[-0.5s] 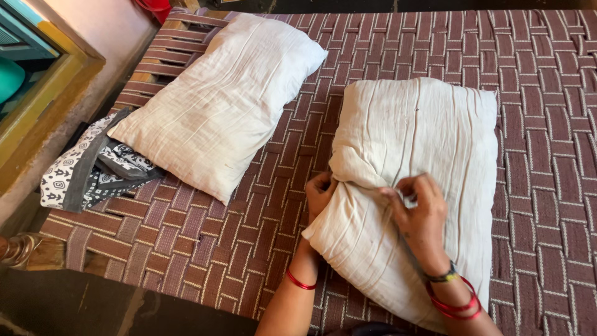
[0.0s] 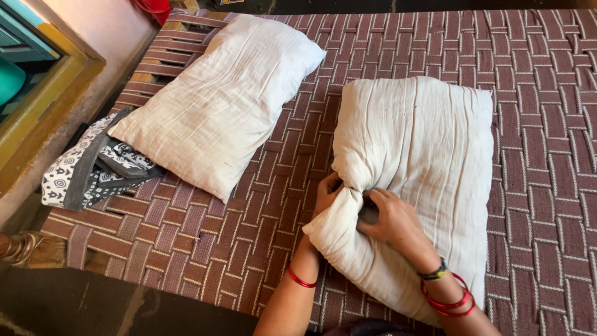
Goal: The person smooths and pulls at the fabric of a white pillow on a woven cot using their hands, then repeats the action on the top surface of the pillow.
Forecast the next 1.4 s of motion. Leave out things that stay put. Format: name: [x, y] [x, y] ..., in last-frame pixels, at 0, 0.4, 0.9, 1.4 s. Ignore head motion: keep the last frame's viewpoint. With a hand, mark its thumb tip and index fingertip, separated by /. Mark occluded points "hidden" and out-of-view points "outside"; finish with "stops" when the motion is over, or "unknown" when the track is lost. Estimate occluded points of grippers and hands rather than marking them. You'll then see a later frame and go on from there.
right hand: [360, 220]/[367, 192] [375, 197]/[383, 183] [373, 200]/[373, 190] [369, 204]/[366, 195]

